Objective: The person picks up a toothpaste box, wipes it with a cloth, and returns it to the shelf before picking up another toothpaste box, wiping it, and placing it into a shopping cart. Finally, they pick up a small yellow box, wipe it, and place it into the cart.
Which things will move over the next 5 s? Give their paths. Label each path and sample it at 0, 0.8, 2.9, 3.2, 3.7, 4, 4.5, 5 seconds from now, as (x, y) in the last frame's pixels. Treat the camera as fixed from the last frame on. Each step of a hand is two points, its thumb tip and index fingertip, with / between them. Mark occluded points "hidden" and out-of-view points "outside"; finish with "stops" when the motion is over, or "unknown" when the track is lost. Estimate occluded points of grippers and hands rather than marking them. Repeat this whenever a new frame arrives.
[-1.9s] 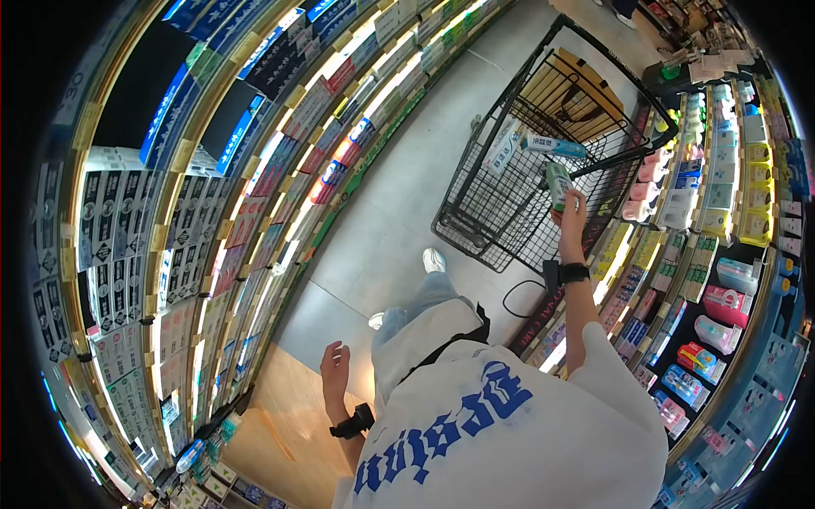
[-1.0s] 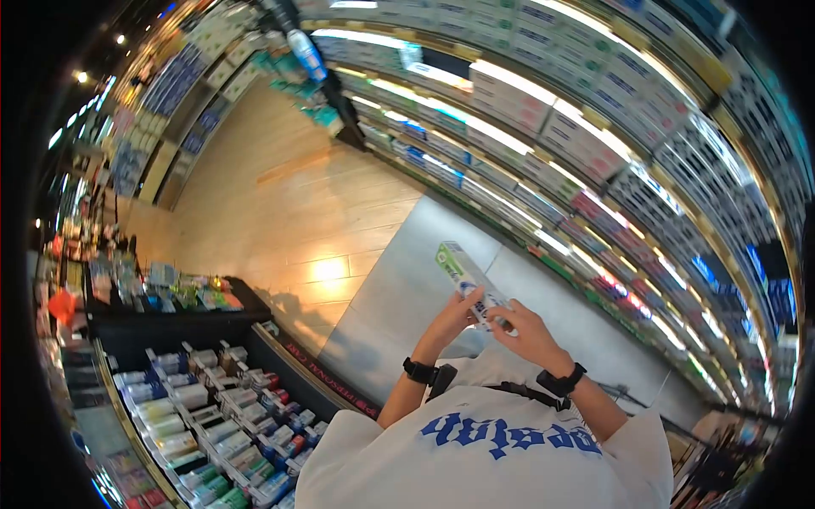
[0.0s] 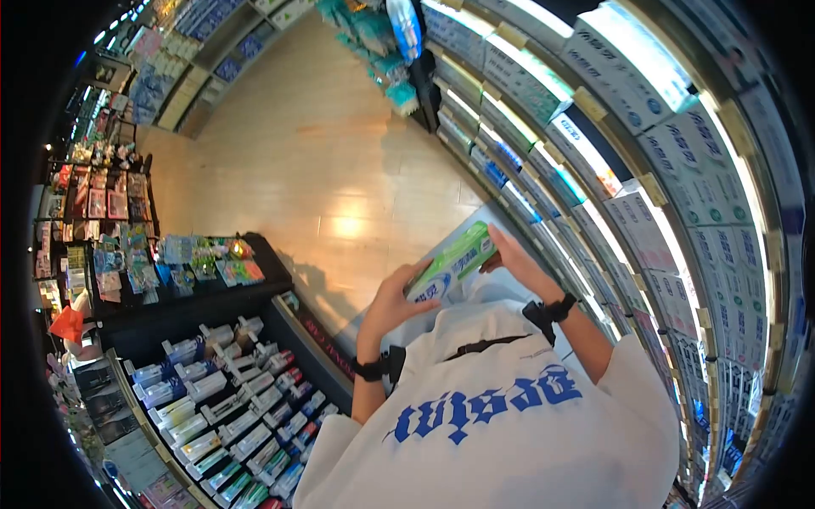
green and white toothpaste box: (452, 263) (409, 167) (518, 128) (525, 132) (516, 131) stops
left hand: (438, 304)/(431, 260) (359, 164)/(350, 146) (417, 191)/(417, 189) (417, 194)/(417, 191) (413, 200)/(412, 196) (416, 201)/(415, 198) (396, 208)/(398, 210) (364, 250)/(366, 254)
right hand: (493, 228)/(477, 246) (436, 150)/(427, 163) (526, 142)/(528, 145) (538, 158)/(542, 162) (539, 150)/(542, 155) (504, 141)/(526, 137) (493, 162)/(494, 165) (432, 195)/(435, 195)

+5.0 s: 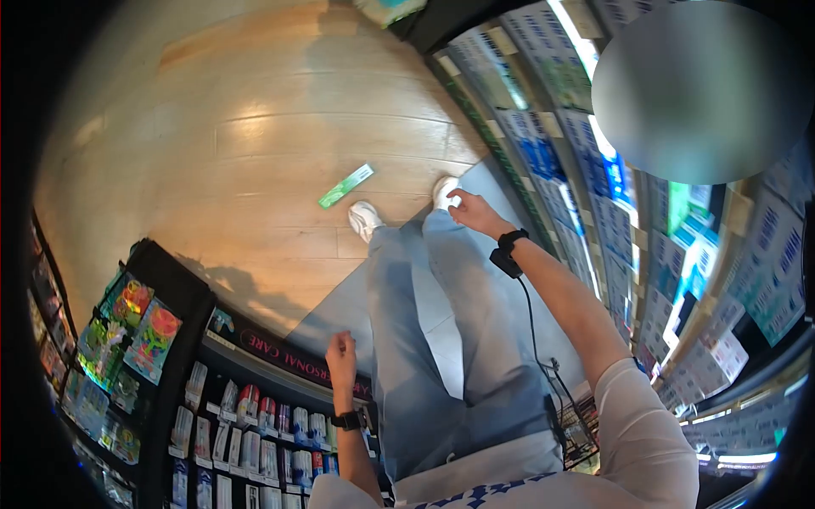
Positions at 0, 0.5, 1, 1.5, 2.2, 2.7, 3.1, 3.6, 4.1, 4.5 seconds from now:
green and white toothpaste box: (346, 186) (346, 186) (343, 188) (402, 137) outside (590, 455) (593, 452) (606, 464) (595, 467) (598, 468)
left hand: (348, 336)/(348, 333) (344, 350)/(350, 350) (349, 341)/(354, 339) (346, 366)/(349, 366) outside (581, 455)/(594, 439) (588, 453)/(593, 440) (608, 464)/(607, 457) (597, 465)/(599, 456) (601, 467)/(604, 458)
right hand: (450, 208)/(449, 200) (361, 194)/(359, 170) (353, 172)/(358, 169) (403, 140)/(396, 132) outside (585, 494)/(599, 486) (572, 472)/(576, 467) (574, 470)/(572, 467) (573, 419)/(575, 415) (574, 433)/(572, 433)

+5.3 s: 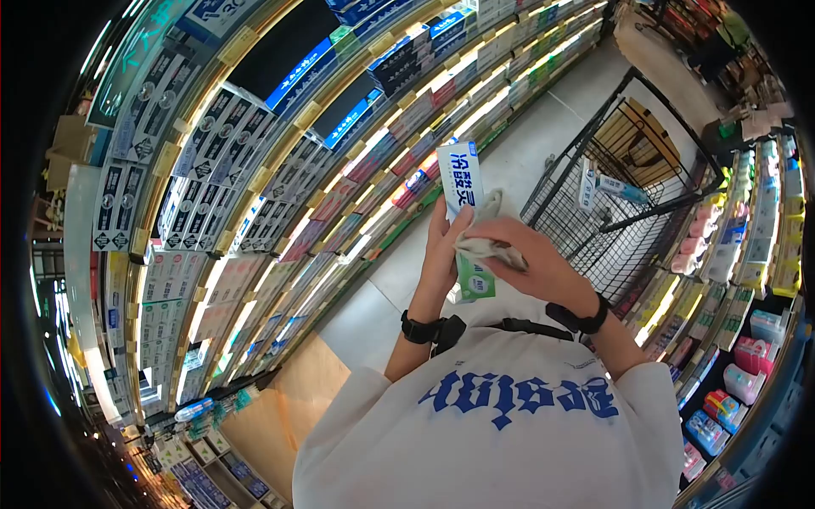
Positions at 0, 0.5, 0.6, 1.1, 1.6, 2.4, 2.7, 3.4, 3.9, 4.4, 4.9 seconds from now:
green and white toothpaste box: (467, 219) (458, 223) (469, 228) (438, 216) (404, 207) (371, 221) (382, 221) (440, 208) (454, 203) (447, 209) (420, 207)
pale gray cloth: (490, 244) (517, 167) (504, 146) (468, 188) (472, 236) (481, 222) (468, 237) (481, 179) (478, 165) (468, 168) (465, 208)
left hand: (464, 207)/(462, 191) (443, 205)/(450, 188) (450, 206)/(460, 189) (409, 198)/(424, 187) (383, 194)/(385, 183) (356, 211)/(348, 198) (370, 217)/(354, 201) (462, 226)/(427, 188) (462, 220)/(436, 186) (459, 225)/(416, 182) (454, 226)/(408, 191)
right hand: (494, 269)/(476, 242) (519, 175)/(524, 156) (514, 164)/(517, 146) (487, 201)/(470, 174) (491, 243)/(472, 223) (486, 226)/(479, 211) (468, 235)/(458, 216) (479, 188)/(470, 175) (481, 180)/(476, 164) (476, 182)/(467, 163) (469, 220)/(463, 206)

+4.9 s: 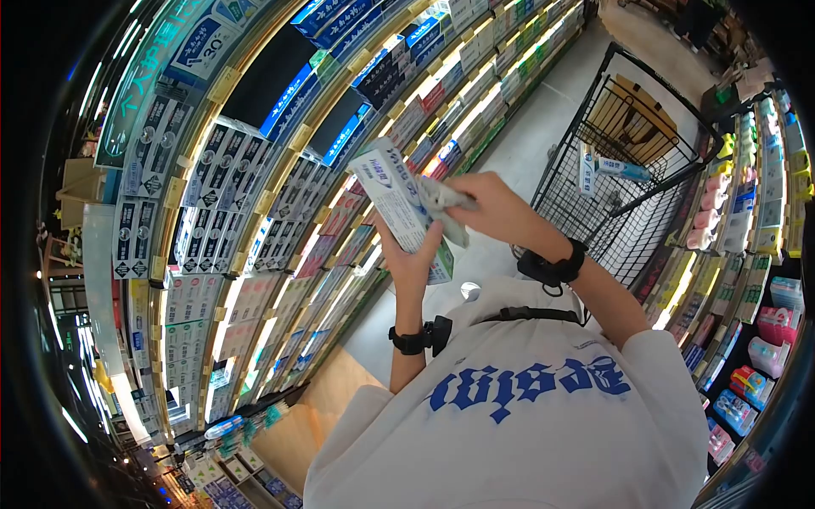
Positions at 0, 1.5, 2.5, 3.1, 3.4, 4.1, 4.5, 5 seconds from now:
green and white toothpaste box: (402, 210) (374, 217) (376, 211) (367, 226) (381, 222) (382, 223) (437, 213) (410, 219)
pale gray cloth: (444, 205) (437, 226) (462, 218) (467, 205) (469, 189) (466, 195) (445, 180) (433, 203)
left hand: (436, 224)/(391, 196) (384, 212)/(367, 205) (403, 219)/(364, 205) (367, 227)/(347, 198) (389, 224)/(369, 193) (364, 222)/(370, 192) (445, 219)/(423, 195) (409, 215)/(401, 204)
right hand: (448, 216)/(443, 204) (453, 226)/(438, 212) (461, 209)/(449, 200) (475, 193)/(467, 179) (475, 185)/(466, 171) (473, 198)/(466, 192) (460, 198)/(444, 174) (449, 231)/(434, 201)

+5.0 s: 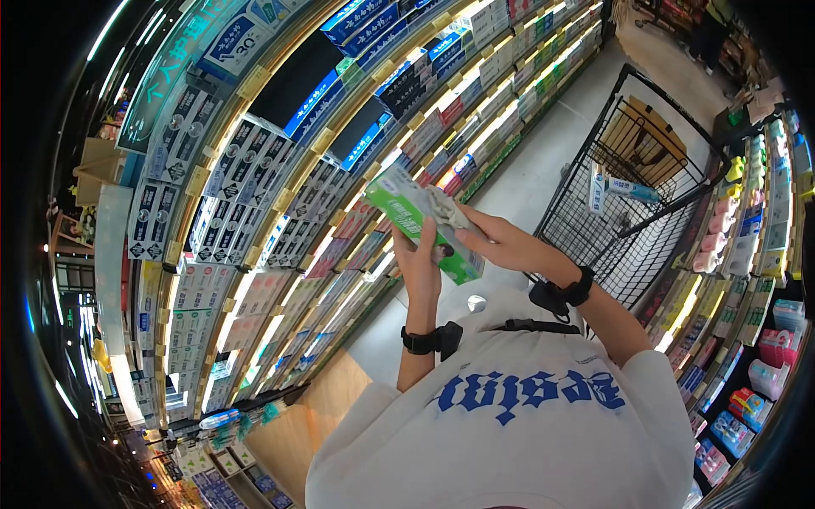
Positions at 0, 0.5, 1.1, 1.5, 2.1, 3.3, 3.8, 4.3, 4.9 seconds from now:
green and white toothpaste box: (424, 224) (438, 225) (434, 215) (444, 211) (443, 205) (437, 200) (447, 192) (436, 193) (448, 188)
pale gray cloth: (447, 210) (467, 218) (467, 214) (472, 205) (476, 196) (469, 187) (481, 184) (465, 193) (483, 184)
left hand: (424, 220)/(417, 209) (415, 220)/(427, 210) (430, 219)/(415, 203) (452, 225)/(424, 203) (467, 227)/(430, 197) (458, 227)/(418, 197) (475, 230)/(439, 194) (472, 226)/(421, 184) (445, 221)/(423, 193)
right hand: (460, 237)/(449, 209) (464, 224)/(452, 210) (467, 224)/(460, 221) (470, 217)/(464, 203) (472, 210)/(466, 200) (464, 201)/(458, 186) (475, 192)/(466, 182) (466, 214)/(459, 191) (477, 193)/(470, 175)

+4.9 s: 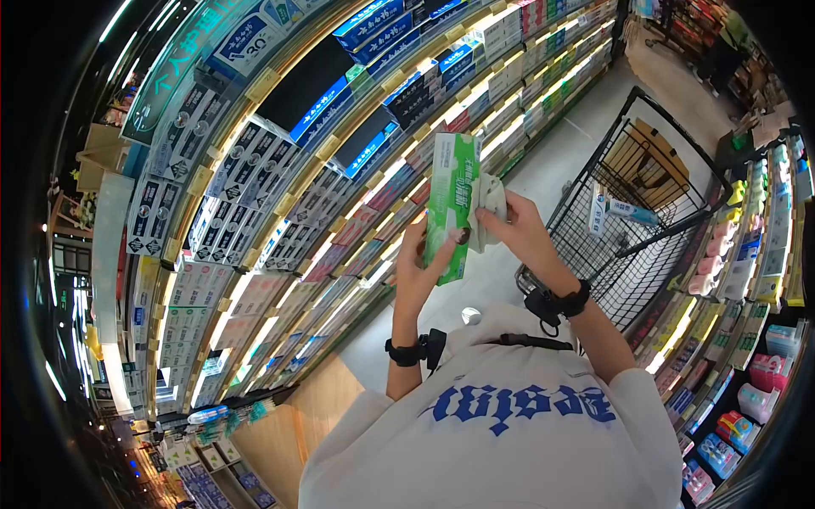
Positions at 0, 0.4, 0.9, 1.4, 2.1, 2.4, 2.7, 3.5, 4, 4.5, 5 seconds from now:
green and white toothpaste box: (452, 207) (449, 213) (448, 225) (444, 222) (471, 227) (439, 253) (404, 275) (391, 294) (372, 381) (330, 453) (316, 480)
pale gray cloth: (488, 206) (483, 212) (483, 212) (493, 213) (508, 189) (470, 246) (427, 267) (593, 229) (609, 268) hidden hidden
left hand: (447, 241)/(427, 210) (452, 243)/(436, 211) (472, 260)/(440, 217) (461, 252)/(425, 210) (463, 262)/(448, 217) (449, 280)/(418, 240) (419, 298)/(388, 264) (401, 316)/(376, 298) (382, 385)/(360, 381) (335, 455)/(329, 454) (315, 480)/(318, 480)
right hand: (480, 216)/(474, 196) (477, 225)/(471, 203) (477, 226)/(472, 203) (494, 220)/(487, 206) (520, 206)/(509, 182) (463, 246)/(453, 231) (421, 279)/(414, 269) (600, 236)/(600, 226) (611, 247)/(631, 241) (410, 293)/(405, 285) (278, 418)/(280, 416)

